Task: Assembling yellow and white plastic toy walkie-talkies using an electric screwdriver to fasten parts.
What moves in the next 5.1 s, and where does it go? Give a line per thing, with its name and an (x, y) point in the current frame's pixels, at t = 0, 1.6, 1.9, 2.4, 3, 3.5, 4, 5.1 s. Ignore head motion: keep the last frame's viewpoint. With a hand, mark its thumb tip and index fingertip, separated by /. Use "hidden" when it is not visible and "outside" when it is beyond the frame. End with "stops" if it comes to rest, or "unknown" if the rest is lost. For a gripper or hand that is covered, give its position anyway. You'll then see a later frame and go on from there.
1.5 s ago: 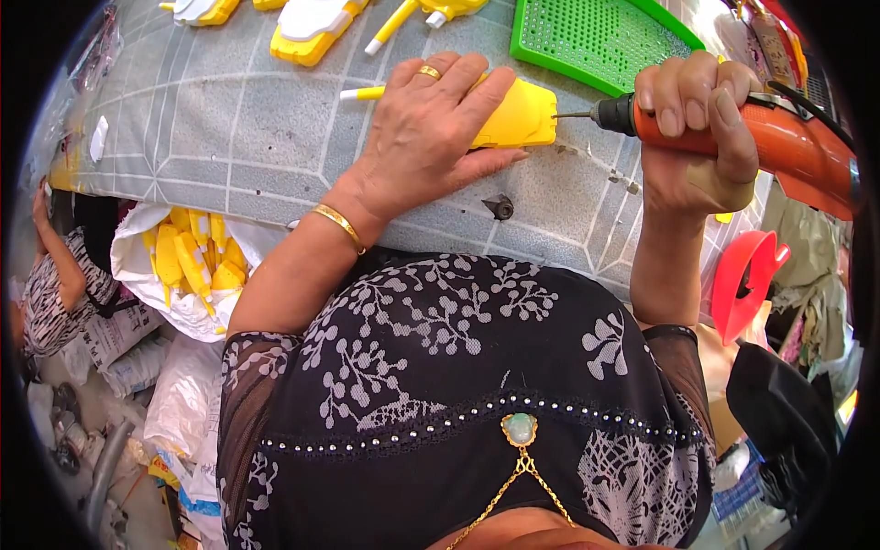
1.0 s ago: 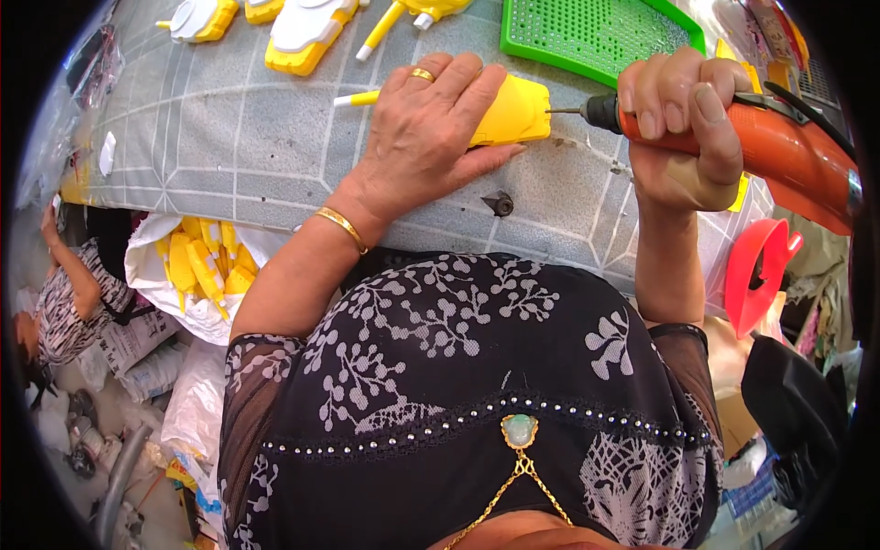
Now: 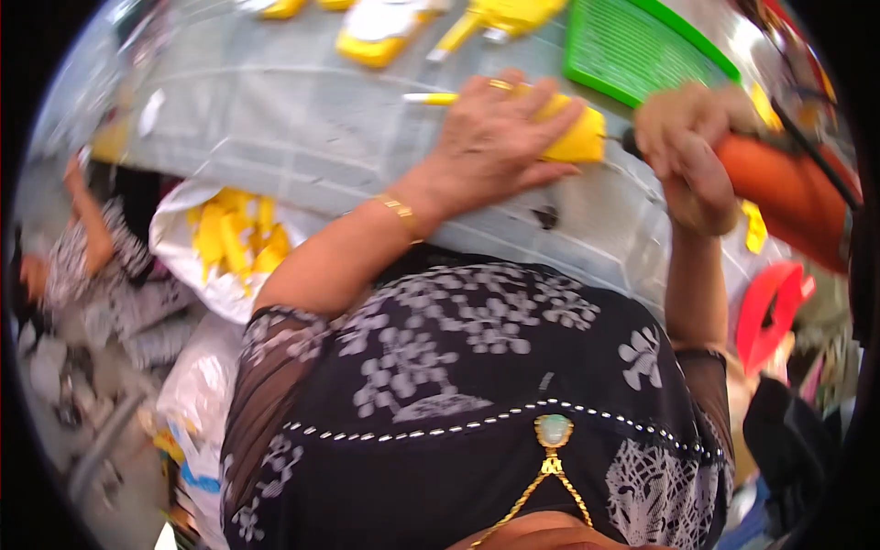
orange electric screwdriver: (763, 176) (847, 282) stops
yellow and white toy walkie-talkie: (533, 124) (280, 229) (280, 229) hidden hidden hidden hidden hidden
white woven sack of toys: (231, 247) (283, 208) (280, 212) (243, 269) (239, 259) (227, 278) stops
yellow and white toy walkie-talkie: hidden (282, 303) (283, 286) (240, 253) hidden hidden hidden hidden
yellow and white toy walkie-talkie: hidden outside outside outside outside outside outside (536, 124)
left hand: (569, 171)/(581, 106) (261, 272)/(255, 279) (253, 286)/(252, 292) (202, 374)/(199, 371) (183, 354)/(176, 360) (201, 247)/(156, 209) (501, 166)/(508, 114) (468, 49)/(580, 90)
right hand: (682, 141)/(701, 149) (317, 307)/(275, 302) (308, 293)/(269, 284) (265, 268)/(235, 235) (251, 244)/(233, 233) outside outside (762, 183)/(782, 171)

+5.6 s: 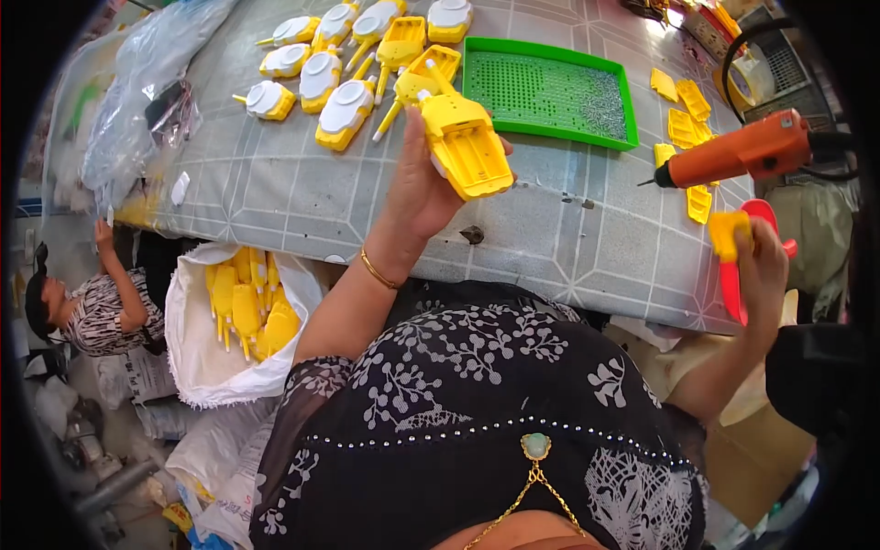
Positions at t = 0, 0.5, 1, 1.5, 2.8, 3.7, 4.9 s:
orange electric screwdriver: (738, 151) (738, 151) (738, 151) (738, 151) (763, 137) (650, 58) (651, 63)
yellow and white toy walkie-talkie: (465, 144) (476, 122) (468, 103) (470, 106) (463, 176) (452, 171) (447, 164)
yellow plastic battery cover: (727, 234) (495, 141) (493, 115) (488, 118) (486, 171) (475, 165) (472, 157)
left hand: (400, 107)/(484, 112) (428, 95)/(471, 89) (441, 99)/(455, 81) (449, 114)/(452, 88) (472, 204)/(466, 156) (475, 200)/(460, 144) (470, 191)/(454, 141)
right hand: (738, 227)/(739, 221) (526, 180)/(507, 120) (496, 151)/(501, 96) (488, 155)/(495, 101) (728, 104)/(731, 101) (570, 35)/(587, 36) (578, 43)/(593, 48)

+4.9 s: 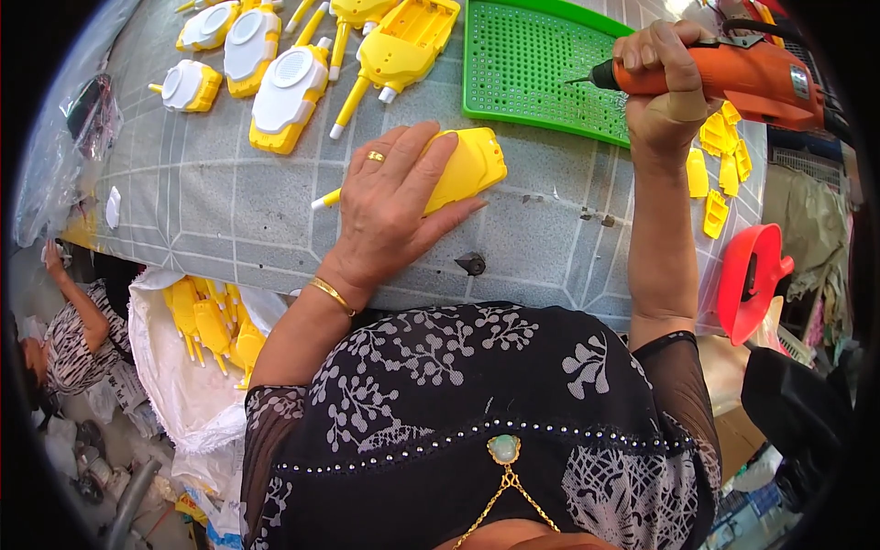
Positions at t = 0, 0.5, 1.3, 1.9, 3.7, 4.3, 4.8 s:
orange electric screwdriver: (718, 71) (746, 118) (644, 159) (644, 156) (629, 163) (615, 180) (718, 148)
yellow and white toy walkie-talkie: (440, 170) (441, 173) (440, 175) (441, 174) (444, 174) (440, 173) (296, 201)
yellow plastic battery cover: (474, 161) (475, 162) (475, 164) (477, 163) (476, 163) (474, 162) (328, 186)
left hand: (469, 203)/(451, 140) (471, 203)/(454, 137) (470, 202)/(458, 136) (471, 201)/(459, 136) (470, 199)/(461, 137) (478, 208)/(466, 138) (350, 225)/(315, 183)
right hand: (659, 36)/(674, 48) (723, 66)/(727, 88) (649, 132)/(654, 116) (632, 119)/(646, 134) (625, 146)/(636, 143) (581, 146)/(605, 139) (761, 121)/(747, 136)

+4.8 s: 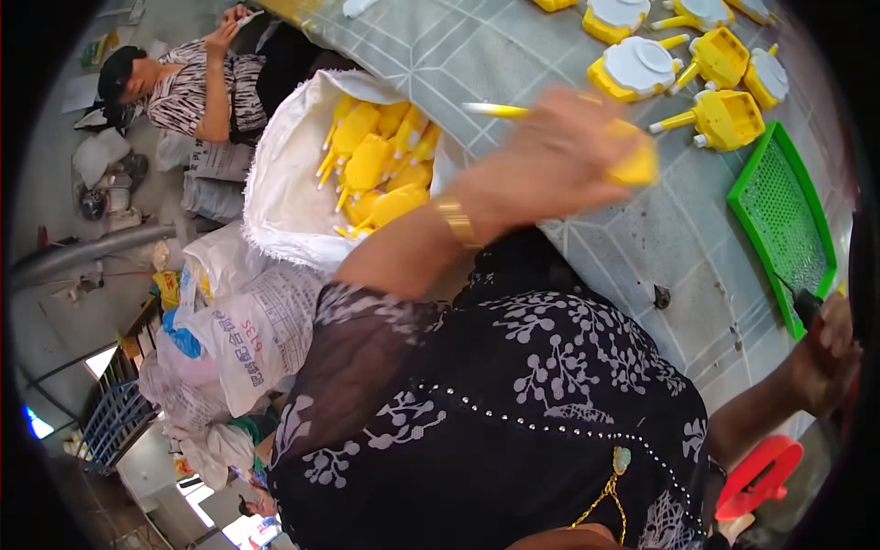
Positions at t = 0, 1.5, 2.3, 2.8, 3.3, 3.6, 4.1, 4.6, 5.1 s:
yellow and white toy walkie-talkie: (634, 70) (736, 141) (736, 152) (737, 164) (743, 171) (740, 167) (714, 224) (676, 226) (692, 228)
yellow plastic battery cover: hidden hidden (804, 181) (773, 198) (762, 204) (754, 202) (731, 248) (696, 241) (715, 245)
left hand: (618, 196)/(627, 147) (719, 98)/(754, 131) (737, 165)/(745, 126) (730, 174)/(744, 131) (736, 196)/(738, 129) (737, 209)/(738, 132) (678, 245)/(684, 201) (668, 259)/(702, 221) (690, 267)/(720, 225)

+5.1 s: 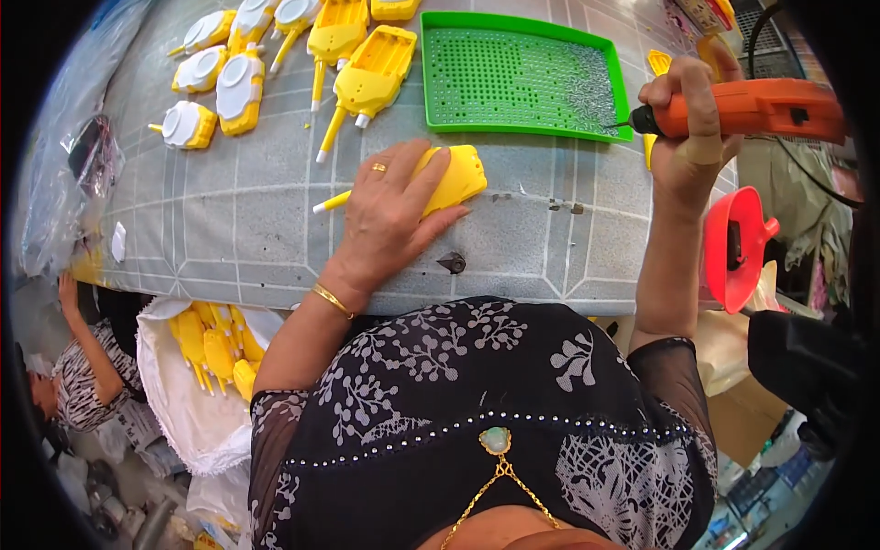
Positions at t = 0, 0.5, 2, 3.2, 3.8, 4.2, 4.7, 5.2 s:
orange electric screwdriver: (743, 109) (683, 54) (634, 112) (623, 130) (675, 107) (680, 72) (788, 229) (788, 229)
yellow and white toy walkie-talkie: (429, 183) (431, 180) (431, 180) (426, 181) (200, 336) hidden hidden hidden
yellow and white toy walkie-talkie: (375, 70) (375, 70) (375, 70) (375, 70) (375, 70) (365, 69) (454, 180) (441, 156)
yellow plastic battery cover: (459, 173) (460, 171) (461, 171) (457, 174) (211, 316) hidden hidden hidden
left hand: (458, 212)/(444, 155) (457, 213)/(448, 153) (459, 203)/(446, 151) (466, 208)/(454, 153) (235, 322)/(204, 302) (380, 127)/(346, 78) (404, 223)/(422, 173) (400, 167)/(419, 113)
right hand: (690, 77)/(703, 54) (618, 23)/(632, 9) (587, 109)/(582, 72) (524, 132)/(553, 129) (661, 89)/(668, 94) (608, 43)/(614, 32) (469, 129)/(454, 104) (486, 104)/(473, 96)

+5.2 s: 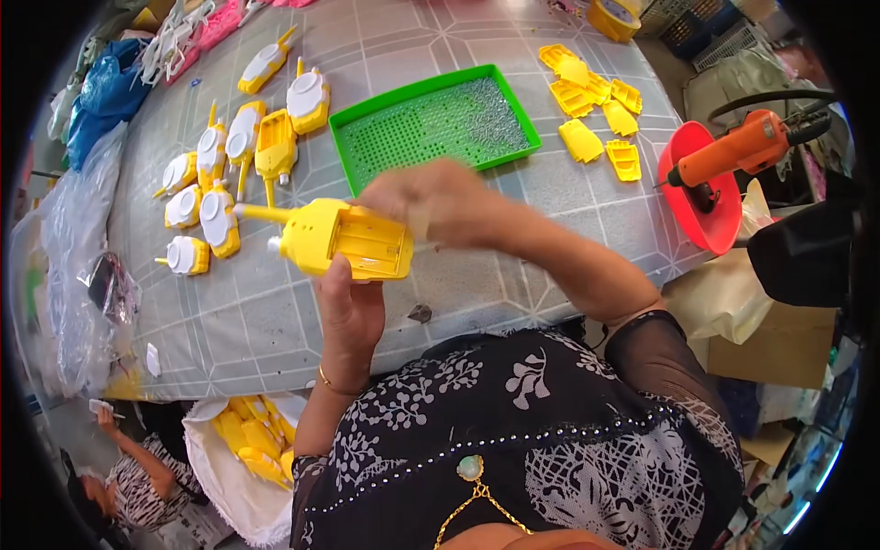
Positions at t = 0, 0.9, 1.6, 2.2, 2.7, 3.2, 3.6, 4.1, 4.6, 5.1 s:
orange electric screwdriver: (732, 151) (732, 151) (732, 151) (732, 151) (732, 151) (732, 151) (732, 151) (732, 151) (646, 109) (480, 70)
yellow and white toy walkie-talkie: (346, 241) (348, 237) (345, 235) (340, 227) (348, 224) (349, 225) (352, 242) (364, 269) (370, 263) (368, 262)
yellow plastic battery cover: hidden (435, 82) (373, 237) (376, 224) (381, 226) (382, 228) (383, 236) (385, 260) (394, 248) (397, 246)
left hand: (334, 255)/(346, 205) (311, 228)/(368, 201) (308, 237)/(357, 192) (326, 238)/(351, 195) (327, 235)/(344, 198) (338, 245)/(344, 200) (349, 268)/(344, 255) (387, 293)/(357, 251) (406, 273)/(374, 230) (410, 275)/(381, 231)
right hand: (390, 179)/(384, 174) (459, 71)/(442, 57) (398, 269)/(377, 228) (397, 260)/(377, 212) (408, 252)/(380, 214) (407, 254)/(378, 217) (400, 262)/(371, 217) (581, 222)/(578, 210) (614, 99)/(613, 63) (431, 64)/(453, 54)

